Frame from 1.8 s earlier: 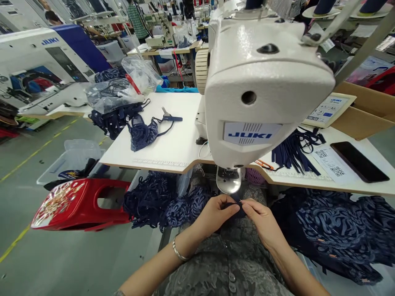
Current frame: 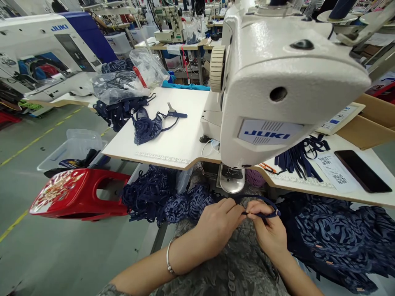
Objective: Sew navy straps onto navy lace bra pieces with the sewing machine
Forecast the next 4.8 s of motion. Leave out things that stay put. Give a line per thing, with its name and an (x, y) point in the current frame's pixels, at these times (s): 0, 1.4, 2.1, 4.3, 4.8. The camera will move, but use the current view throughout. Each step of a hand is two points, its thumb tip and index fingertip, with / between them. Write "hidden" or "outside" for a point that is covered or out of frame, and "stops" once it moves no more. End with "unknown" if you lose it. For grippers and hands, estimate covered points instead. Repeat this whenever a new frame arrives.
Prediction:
navy lace bra: (195, 204) (191, 197) (187, 198) hidden (216, 216)
navy lace bra: hidden hidden hidden (188, 205) (172, 190)
left hand: (244, 217)/(241, 218) (232, 199)/(240, 190) (238, 191)/(238, 176) (228, 206)/(227, 193) (178, 209)/(185, 197)
right hand: (250, 212)/(250, 214) (244, 166)/(243, 169) (240, 159)/(235, 152) unknown

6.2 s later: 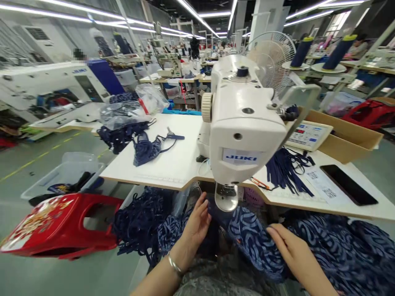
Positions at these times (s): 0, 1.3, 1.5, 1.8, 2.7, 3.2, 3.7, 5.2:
navy lace bra: (238, 230) (204, 225) (204, 222) (196, 223) (193, 223) (186, 224) (189, 224) (221, 224)
left hand: (211, 200)/(209, 193) (222, 214)/(234, 205) (220, 213)/(233, 202) (225, 211)/(230, 196) (225, 209)/(230, 195) (227, 211)/(224, 196) (228, 210)/(228, 196) (215, 213)/(227, 198)
right hand: (270, 232)/(267, 232) (241, 196)/(242, 197) (243, 197)/(241, 190) (237, 190)/(234, 191) (236, 188)/(234, 193) (236, 189)/(233, 190) (239, 205)/(238, 208) (236, 186)/(238, 186)

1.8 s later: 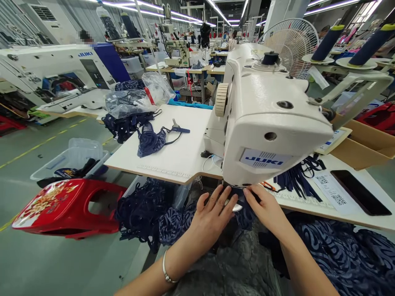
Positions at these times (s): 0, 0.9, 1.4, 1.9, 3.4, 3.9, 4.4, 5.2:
navy lace bra: (201, 220) (198, 220) (190, 220) (192, 220) (226, 223) (228, 228) (228, 224) (217, 225)
left hand: (231, 211)/(238, 196) (232, 209)/(237, 195) (233, 210)/(231, 195) (234, 210)/(235, 196) (220, 212)/(234, 198) (223, 215)/(233, 201) (224, 216)/(232, 201) (224, 216)/(235, 207)
right hand: (245, 190)/(241, 191) (244, 188)/(241, 193) (244, 189)/(239, 189) (244, 204)/(242, 207) (244, 186)/(245, 186) (243, 190)/(243, 189) (243, 188)/(245, 187) (263, 180)/(259, 179)

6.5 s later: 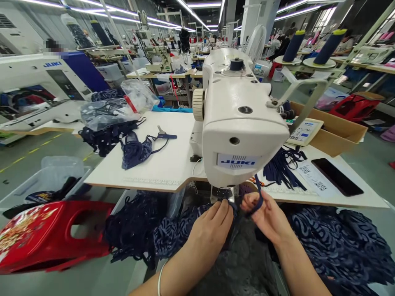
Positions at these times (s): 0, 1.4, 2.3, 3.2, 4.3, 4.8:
navy lace bra: (191, 226) (186, 223) stops
navy strap: (259, 197) (234, 191) (231, 193) hidden hidden hidden
left hand: (224, 217)/(232, 208) (223, 222)/(231, 209) (232, 217)/(232, 200) (232, 213)/(233, 198) (233, 212)/(232, 197) (234, 209)/(232, 195)
right hand: (260, 189)/(252, 200) (230, 190)/(233, 191) (230, 181)/(225, 181) (230, 178)/(226, 177) (225, 176)/(223, 170) (228, 177)/(223, 175)

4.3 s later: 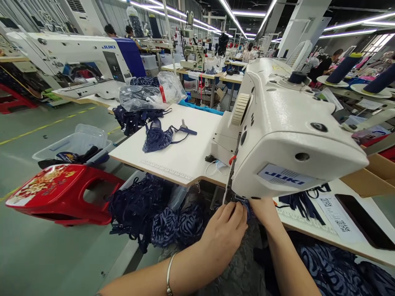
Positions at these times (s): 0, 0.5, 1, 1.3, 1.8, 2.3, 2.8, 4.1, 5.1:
navy lace bra: (190, 224) (192, 222) (191, 224) (202, 222) (206, 226) (198, 231) (196, 231) (200, 227) (201, 226)
navy strap: hidden hidden hidden hidden hidden (295, 227) (250, 229) (252, 236) (254, 219)
left hand: (245, 223)/(246, 208) (246, 221)/(247, 205) (246, 222)/(244, 205) (228, 219)/(222, 205) (178, 209)/(177, 209) (161, 187)/(160, 184) (241, 228)/(244, 220) (242, 243)/(248, 249) (245, 230)/(239, 229)
right hand: (241, 185)/(239, 178) (243, 186)/(237, 182) (242, 186)/(237, 180) (243, 186)/(237, 175) (249, 186)/(245, 178) (385, 226)/(379, 229) (250, 232)/(246, 228) (255, 233)/(252, 236) (250, 235)/(246, 227)

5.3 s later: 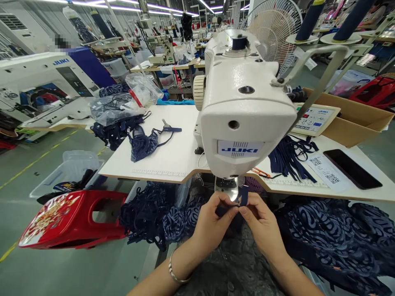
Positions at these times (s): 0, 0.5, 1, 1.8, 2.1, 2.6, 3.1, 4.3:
navy lace bra: (193, 219) (191, 218) (190, 218) (188, 219) (188, 219) (191, 216) (187, 214) (184, 215)
navy strap: (244, 197) (240, 196) (254, 203) (251, 206) (252, 208) (237, 184) (234, 184) hidden
left hand: (235, 208)/(230, 207) (232, 209)/(227, 206) (233, 211)/(234, 208) (232, 213)/(238, 209) (232, 213)/(238, 212) (223, 204)/(220, 216) (227, 209)/(235, 198) (232, 200)/(231, 185)
right hand: (241, 207)/(238, 207) (244, 200)/(235, 197) (241, 209)/(243, 210) (241, 213)/(239, 214) (242, 214)/(240, 217) (232, 192)/(234, 196) (231, 185)/(234, 182) (234, 171)/(230, 169)

